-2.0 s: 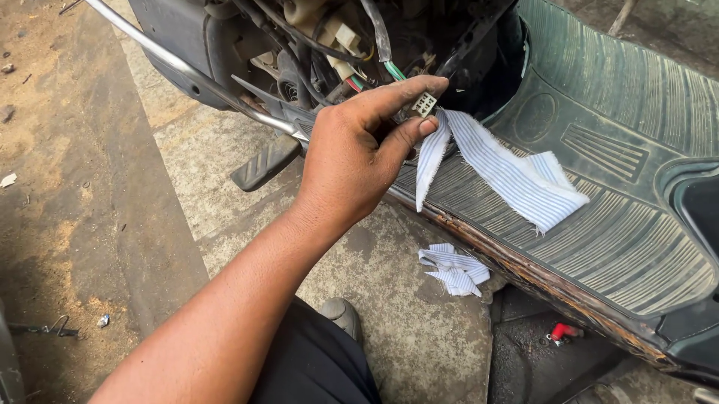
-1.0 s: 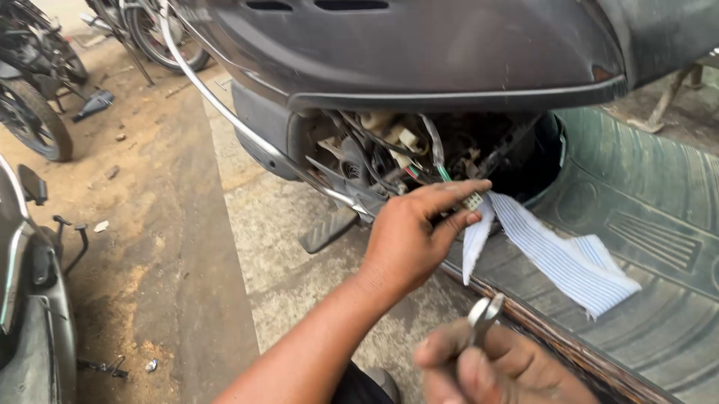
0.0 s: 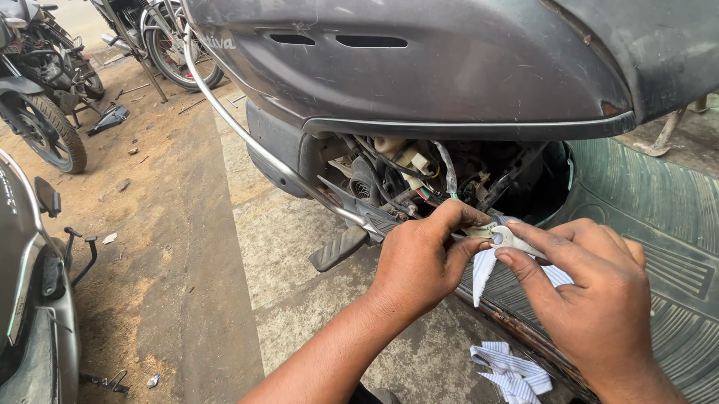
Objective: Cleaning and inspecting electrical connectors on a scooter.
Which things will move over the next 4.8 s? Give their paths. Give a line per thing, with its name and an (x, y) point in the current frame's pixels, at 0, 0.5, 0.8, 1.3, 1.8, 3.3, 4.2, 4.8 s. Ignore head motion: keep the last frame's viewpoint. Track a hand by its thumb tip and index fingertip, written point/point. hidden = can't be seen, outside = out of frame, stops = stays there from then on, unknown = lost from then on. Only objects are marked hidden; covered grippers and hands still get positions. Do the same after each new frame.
white six-pin electrical connector: (482, 232) (482, 233) (481, 225) (482, 228) (479, 231) (483, 229) (485, 216) (480, 211)
silver open-ended spanner: (528, 248) (526, 251) (543, 240) (524, 249) (521, 248) (523, 244) hidden hidden
left hand: (485, 242)/(478, 223) (485, 242)/(479, 225) (483, 237)/(476, 218) (481, 238)/(480, 219) (480, 237)/(480, 220) (481, 233)/(485, 215) (478, 227)/(475, 210) (475, 222)/(473, 204)
right hand: (502, 260)/(515, 229) (500, 258)/(512, 231) (514, 246)/(521, 220) (500, 254)/(506, 226) (499, 251)/(505, 222) (502, 247)/(509, 219) unknown

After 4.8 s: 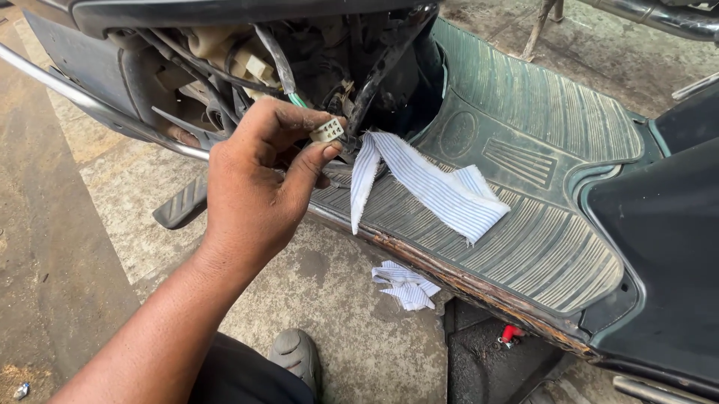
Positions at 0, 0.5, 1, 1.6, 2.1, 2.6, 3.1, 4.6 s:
white six-pin electrical connector: (328, 131) (331, 134) (330, 135) (335, 150) stops
left hand: (326, 146)/(318, 123) (328, 146)/(317, 126) (326, 150)/(318, 128) (336, 164)/(330, 136) (336, 170)/(338, 139) (341, 169)/(336, 145) (341, 169)/(336, 147) (342, 167)/(325, 157)

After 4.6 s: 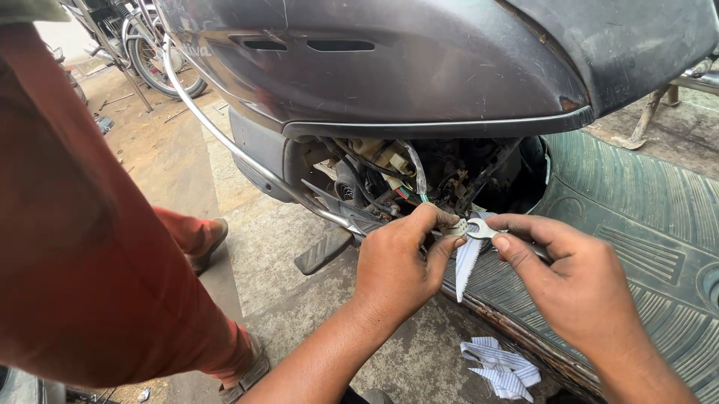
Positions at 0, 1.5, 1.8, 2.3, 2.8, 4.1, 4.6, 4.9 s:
left hand: (460, 238)/(446, 228) (454, 240)/(458, 214) (453, 239)/(458, 217) (456, 241)/(459, 218) (455, 240)/(459, 219) (455, 235)/(443, 223) stops
right hand: (499, 242)/(494, 223) (496, 254)/(495, 221) (481, 256)/(481, 229) (483, 253)/(483, 226) stops

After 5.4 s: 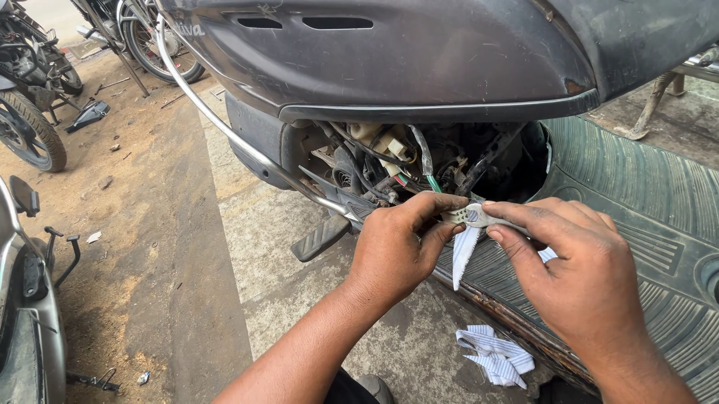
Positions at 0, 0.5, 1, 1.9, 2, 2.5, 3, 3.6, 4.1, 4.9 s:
white six-pin electrical connector: (456, 215) (456, 217) (457, 217) (456, 218) (456, 219) (461, 222) (452, 217) (454, 212) (458, 221) (443, 199)
silver open-ended spanner: (508, 223) (515, 222) (517, 223) (500, 230) (500, 230) (501, 230) (544, 213) (509, 219) (503, 221) (486, 243)
left hand: (457, 226)/(460, 201) (453, 230)/(460, 204) (451, 228)/(462, 203) (456, 227)/(461, 200) (457, 226)/(462, 200) (458, 232)/(467, 204) (458, 231)/(459, 206) (449, 222)/(449, 201) (452, 229)/(449, 211) (444, 211)/(437, 193)
right hand: (491, 236)/(492, 215) (499, 230)/(500, 207) (501, 233)/(504, 211) (486, 241)/(484, 214) (485, 242)/(482, 215) (489, 237)/(486, 219) (529, 217)/(530, 193) (493, 228)/(493, 207) (490, 224)/(485, 208) (485, 266)/(470, 246)

